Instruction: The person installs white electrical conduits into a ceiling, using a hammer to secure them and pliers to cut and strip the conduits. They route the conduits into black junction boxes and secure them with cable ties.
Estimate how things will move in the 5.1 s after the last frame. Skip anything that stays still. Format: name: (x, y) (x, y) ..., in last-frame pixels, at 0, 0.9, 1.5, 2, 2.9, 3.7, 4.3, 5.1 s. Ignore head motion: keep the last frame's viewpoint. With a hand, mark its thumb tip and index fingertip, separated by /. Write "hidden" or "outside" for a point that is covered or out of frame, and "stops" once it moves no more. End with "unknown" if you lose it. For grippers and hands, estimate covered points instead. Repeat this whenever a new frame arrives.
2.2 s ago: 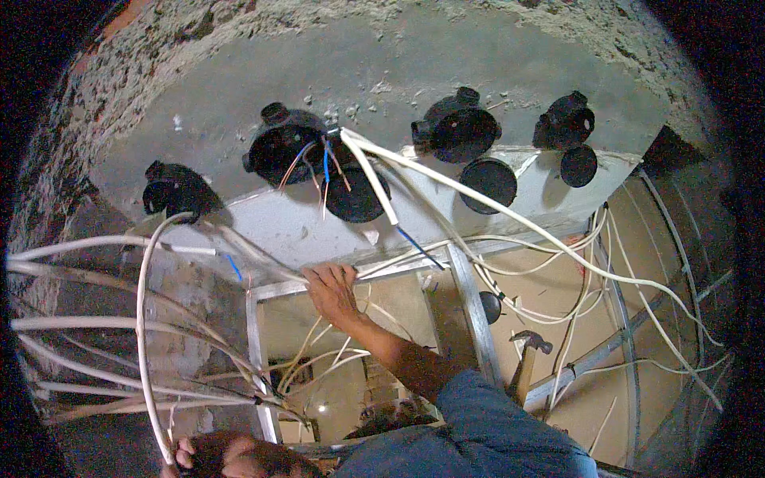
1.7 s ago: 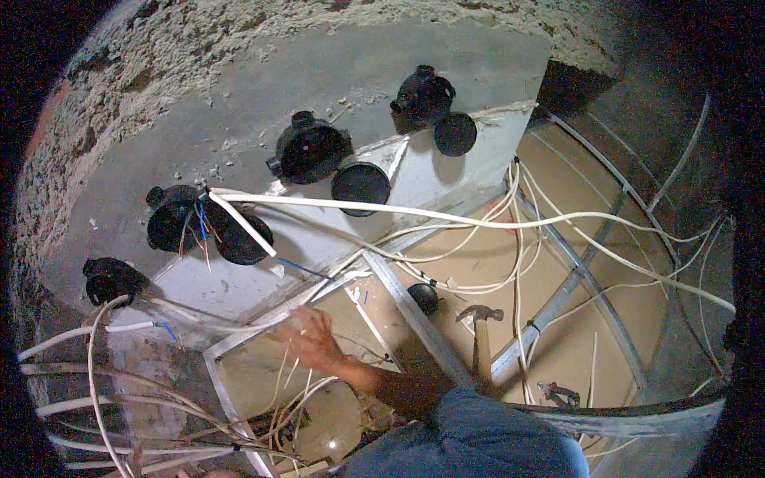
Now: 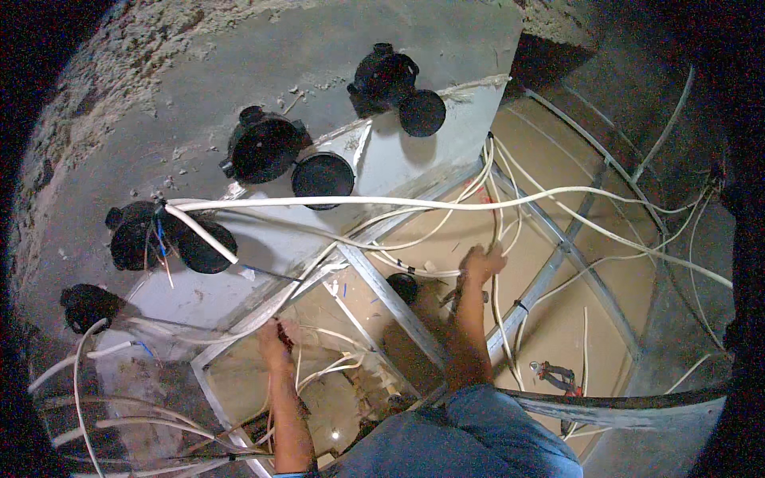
taped bundle of looped white cables: (435, 274) (445, 269) (427, 258) (443, 277) (477, 274) (476, 274) (477, 272) outside
long white conduit with black tape bands: hidden hidden hidden hidden (88, 461) (88, 461) outside outside
left hand: (272, 322)/(278, 318) (394, 271)/(394, 265) (349, 252)/(353, 247) (386, 252)/(385, 245) (232, 457)/(214, 450) (185, 453)/(174, 448) outside (211, 477)/(188, 460)
right hand: (479, 245)/(496, 241) (495, 234)/(494, 226) (479, 255)/(484, 252) (484, 238)/(493, 221) (387, 243)/(390, 237) (381, 247)/(385, 238) (379, 250)/(384, 239) (266, 315)/(257, 307)

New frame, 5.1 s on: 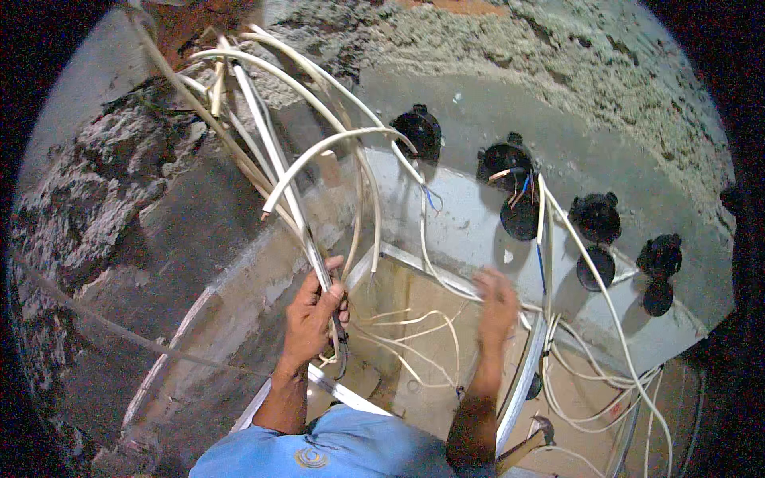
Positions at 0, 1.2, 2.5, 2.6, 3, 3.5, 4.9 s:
long white conduit with black tape bands: (287, 191) (273, 222) outside (613, 12) (581, 4) (596, 46) (575, 39)
left hand: (340, 286)/(339, 260) (333, 269)/(337, 250) (690, 173)/(687, 175) (694, 151)/(692, 154) (668, 149)/(660, 141) (590, 42)/(580, 30) (542, 41)/(536, 34)
right hand: (486, 287)/(484, 277) (336, 395)/(336, 341) (719, 215)/(704, 205) (691, 258)/(675, 246) (677, 239)/(668, 230) (682, 249)/(672, 247) (682, 177)/(684, 167)

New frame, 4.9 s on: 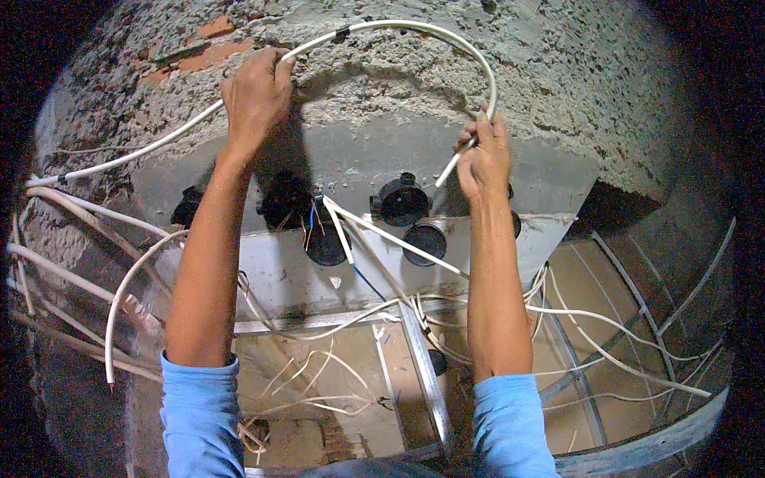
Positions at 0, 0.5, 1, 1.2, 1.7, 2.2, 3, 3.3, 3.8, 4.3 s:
long white conduit with black tape bands: (329, 37) (309, 34) (295, 55) (285, 63) (190, 161) (275, 75) (288, 68) (293, 62) (297, 169) (300, 253)
left hand: (289, 59)/(283, 53) (271, 62)/(268, 55) (259, 87)/(256, 79) (251, 98)/(249, 91) (249, 95)/(247, 94) (242, 111)/(240, 101) (227, 128)/(222, 115) (237, 122)/(230, 104) (406, 313)/(408, 290) (414, 403)/(416, 387)
right hand: (482, 116)/(482, 104) (464, 110)/(454, 109) (440, 141)/(453, 123) (438, 143)/(452, 126) (437, 140)/(451, 132) (425, 143)/(444, 134) (430, 146)/(446, 142) (441, 139)/(443, 141) (445, 293)/(432, 280) (409, 411)/(406, 410)

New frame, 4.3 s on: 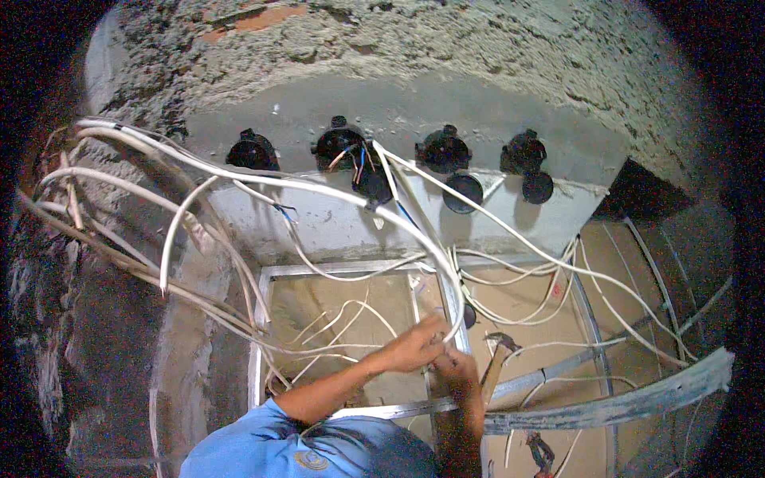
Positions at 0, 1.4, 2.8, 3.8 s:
long white conduit with black tape bands: (347, 196) (303, 327) (314, 261) (308, 263)
left hand: (444, 345)/(447, 330) (394, 380)/(395, 375) (441, 356)/(439, 348) (442, 300)/(440, 303)
right hand: (437, 357)/(434, 357) (362, 362)/(353, 343) (428, 380)/(433, 363) (475, 324)/(467, 318)

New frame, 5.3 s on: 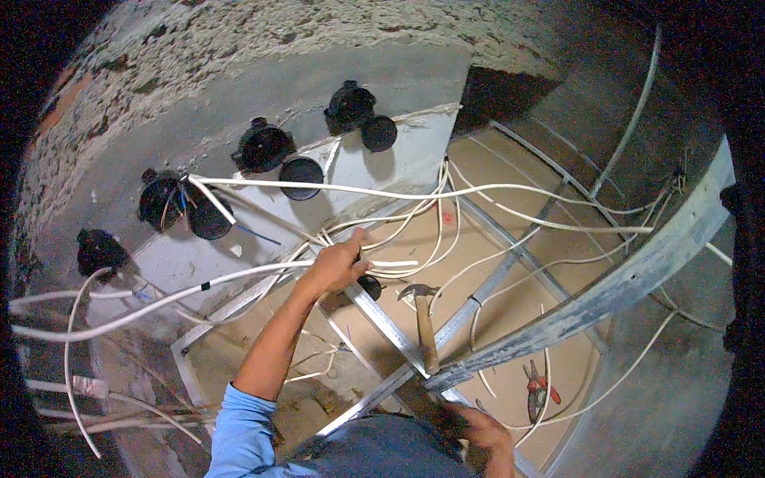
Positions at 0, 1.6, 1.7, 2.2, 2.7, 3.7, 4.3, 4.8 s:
long white conduit with black tape bands: (206, 286) (204, 308) (204, 308) (201, 305) (205, 324) (200, 304) (202, 321) (203, 323)
left hand: (369, 265)/(359, 253) (366, 261)/(363, 258) (365, 262)/(363, 259) (361, 259)/(360, 254) (361, 253)/(355, 258) (354, 263)/(358, 250) stops
right hand: (449, 424)/(442, 408) (378, 303)/(387, 290) (379, 306)/(387, 292) (370, 295)/(383, 291) (376, 300)/(385, 286) (370, 296)/(383, 286) (370, 306)/(381, 289) (370, 307)/(377, 286)

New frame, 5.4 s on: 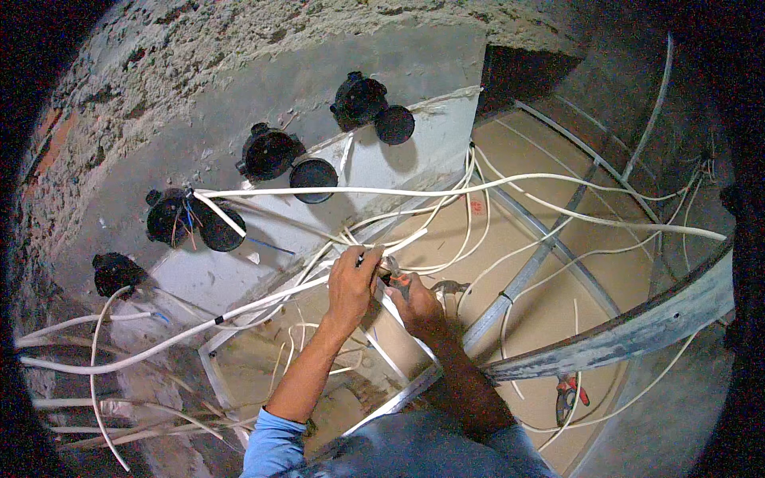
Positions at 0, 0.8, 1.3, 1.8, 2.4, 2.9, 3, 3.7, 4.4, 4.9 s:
long white conduit with black tape bands: (219, 320) (219, 329) (219, 328) (220, 332) (216, 314) (215, 303) (215, 300) (214, 308) (229, 372) (213, 322)
black and orange cutting pliers: (392, 277) (390, 279) (393, 282) (389, 286) (411, 292) (421, 333) (419, 341) (423, 330) (427, 317) (427, 317)
left hand: (378, 268)/(379, 252) (373, 259)/(373, 258) (378, 264)/(377, 262) (374, 266)/(375, 276) (377, 287)/(377, 278) (383, 293)/(382, 284) (384, 292)/(383, 283) (367, 289)/(366, 279) (395, 440)/(409, 436) (380, 344)/(380, 337)
right hand: (392, 293)/(405, 281) (394, 303)/(398, 280) (389, 302)/(398, 287) (380, 299)/(394, 285) (420, 304)/(431, 297) (414, 323)/(419, 316) (410, 333)/(414, 321) (405, 291)/(411, 278) (444, 416)/(436, 409) (548, 461)/(535, 453)

